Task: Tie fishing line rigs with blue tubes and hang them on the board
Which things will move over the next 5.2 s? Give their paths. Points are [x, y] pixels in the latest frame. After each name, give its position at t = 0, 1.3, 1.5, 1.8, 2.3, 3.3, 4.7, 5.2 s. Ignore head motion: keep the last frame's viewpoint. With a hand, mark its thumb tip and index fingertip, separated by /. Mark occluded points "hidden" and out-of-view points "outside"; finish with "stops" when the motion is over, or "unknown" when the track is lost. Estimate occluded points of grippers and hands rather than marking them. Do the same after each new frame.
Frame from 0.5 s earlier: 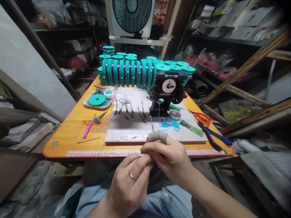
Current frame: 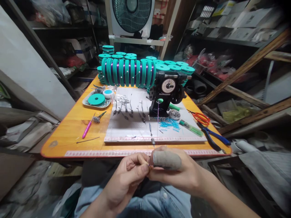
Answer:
fishing line rig with sinker and blue tube: [153, 142] [153, 134] [150, 142] [153, 143] [154, 131] [146, 142] [150, 131] [149, 140]
left hand: [150, 164]/[145, 173] [148, 168]/[151, 174] [151, 165]/[147, 175] [152, 167]/[150, 176] [148, 170]/[159, 171] [154, 170]/[156, 177] [145, 172]/[155, 173] [142, 163]/[144, 171]

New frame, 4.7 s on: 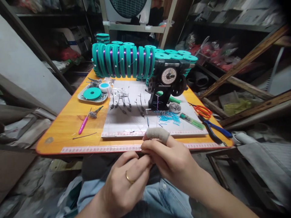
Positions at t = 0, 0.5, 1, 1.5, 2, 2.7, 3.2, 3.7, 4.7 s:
fishing line rig with sinker and blue tube: [148, 126] [148, 135] [150, 132] [149, 134] [150, 133] [150, 133] [150, 133] [153, 133] [146, 134]
left hand: [144, 167]/[154, 169] [141, 159]/[143, 167] [133, 145]/[135, 143] [142, 144]/[143, 146] [143, 153]/[149, 153] [142, 151]/[146, 150] [146, 151]/[149, 147] [133, 148]/[135, 151] [128, 157]/[134, 153]
right hand: [151, 149]/[142, 149] [152, 159]/[144, 158] [151, 154]/[147, 153] [152, 155]/[149, 154] [151, 152]/[149, 149] [150, 151]/[148, 150] [150, 153]/[146, 148] [151, 150]/[149, 151] [145, 152]/[142, 147]

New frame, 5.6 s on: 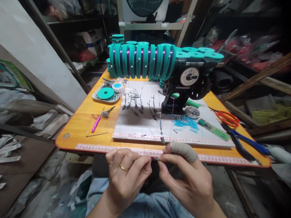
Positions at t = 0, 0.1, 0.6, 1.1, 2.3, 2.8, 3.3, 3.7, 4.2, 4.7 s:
fishing line rig with sinker and blue tube: [163, 140] [165, 140] [166, 140] [166, 140] [163, 143] [160, 144] [160, 148] [156, 149] [159, 150] [148, 149]
left hand: [143, 157]/[149, 158] [142, 158]/[149, 161] [148, 162]/[154, 168] [153, 164]/[152, 169] [150, 165]/[154, 173] [147, 168]/[149, 177] [146, 173]/[147, 181] [144, 177]/[146, 188] [145, 172]/[140, 176] [131, 167]/[127, 177]
right hand: [164, 159]/[161, 159] [164, 159]/[161, 160] [166, 160]/[164, 159] [166, 160]/[164, 159] [167, 173]/[164, 174] [166, 173]/[160, 178] [162, 179]/[155, 186] [157, 185]/[149, 193] [161, 184]/[154, 194] [142, 183]/[135, 188]

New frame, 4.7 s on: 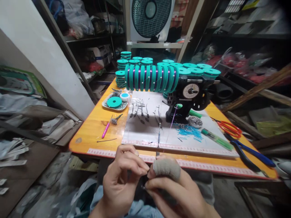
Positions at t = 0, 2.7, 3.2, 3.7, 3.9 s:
blue-handled pliers: [244, 151] [261, 166] [224, 180] [172, 201] [165, 193]
fishing line rig with sinker and blue tube: [158, 154] [143, 144] [147, 145] [146, 149] [154, 151]
left hand: [143, 170]/[141, 178] [136, 176]/[128, 168] [140, 172]/[137, 173] [146, 181]/[142, 184] [149, 183]/[146, 187]
right hand: [154, 185]/[148, 189] [254, 166]/[267, 157] unknown

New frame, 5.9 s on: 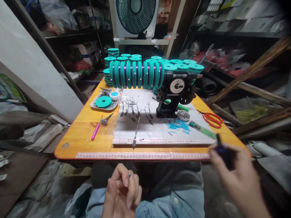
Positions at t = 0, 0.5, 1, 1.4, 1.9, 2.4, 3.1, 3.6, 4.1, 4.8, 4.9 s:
blue-handled pliers: [224, 154] [228, 143] stops
orange-handled scissors: [211, 119] [211, 119] [211, 119] [211, 119] [211, 119] [211, 119] [211, 119] [211, 116] [202, 157] [156, 189] [156, 189]
fishing line rig with sinker and blue tube: [134, 144] [142, 138] [150, 131] [149, 130] [155, 129] [147, 134] [126, 140] [134, 139] [140, 138] [149, 142] [139, 139]
right hand: [207, 153]/[212, 148] [189, 149]/[185, 131] [138, 137]/[142, 108] [134, 145]/[128, 124] [143, 142]/[131, 133] [136, 144]/[128, 123] [136, 131]/[124, 114] [219, 117]/[213, 114] [199, 155]/[193, 138] [153, 186]/[145, 168] [154, 187]/[145, 169]

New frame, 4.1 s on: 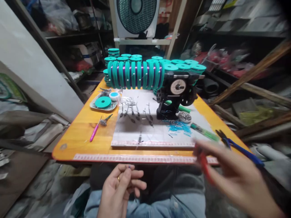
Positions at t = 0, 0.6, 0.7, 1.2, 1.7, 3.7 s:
orange-handled scissors: [203, 161] [154, 193] [154, 193] [174, 186] hidden [224, 122]
fishing line rig with sinker and blue tube: [140, 140] [149, 143] [139, 140] [138, 139] [143, 135] [151, 149]
left hand: [136, 167]/[133, 169] [134, 170]/[137, 174] [134, 170]/[137, 174] [134, 169]/[138, 172] [141, 167]/[144, 160] unknown
right hand: [200, 160]/[194, 141] [152, 191]/[144, 172] [152, 191]/[144, 172] [163, 188]/[155, 170] unknown

